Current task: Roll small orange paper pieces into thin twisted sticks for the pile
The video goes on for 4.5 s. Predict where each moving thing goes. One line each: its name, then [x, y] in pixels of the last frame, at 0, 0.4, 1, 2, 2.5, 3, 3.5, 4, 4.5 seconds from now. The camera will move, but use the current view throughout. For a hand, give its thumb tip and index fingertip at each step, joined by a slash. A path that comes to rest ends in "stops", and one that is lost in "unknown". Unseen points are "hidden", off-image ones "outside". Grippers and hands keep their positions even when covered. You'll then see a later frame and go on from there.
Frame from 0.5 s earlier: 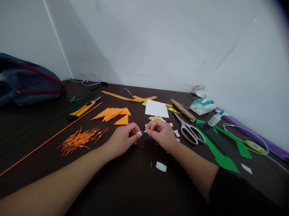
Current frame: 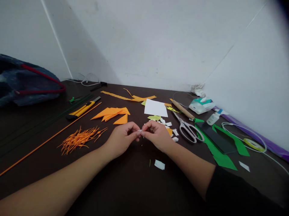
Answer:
left hand: [141, 132]/[140, 135] [142, 131]/[142, 133] [143, 132]/[143, 133] [142, 130]/[142, 134] [142, 129]/[144, 132] [141, 128]/[142, 132] [119, 124]/[120, 126] [123, 129]/[121, 128] [124, 128]/[121, 129]
right hand: [143, 133]/[144, 132] [142, 134]/[140, 130] [143, 132]/[142, 133] [142, 131]/[141, 129] [142, 130]/[138, 129] [141, 130]/[136, 126] [147, 125]/[151, 130] [145, 129]/[142, 129] [149, 122]/[150, 128]

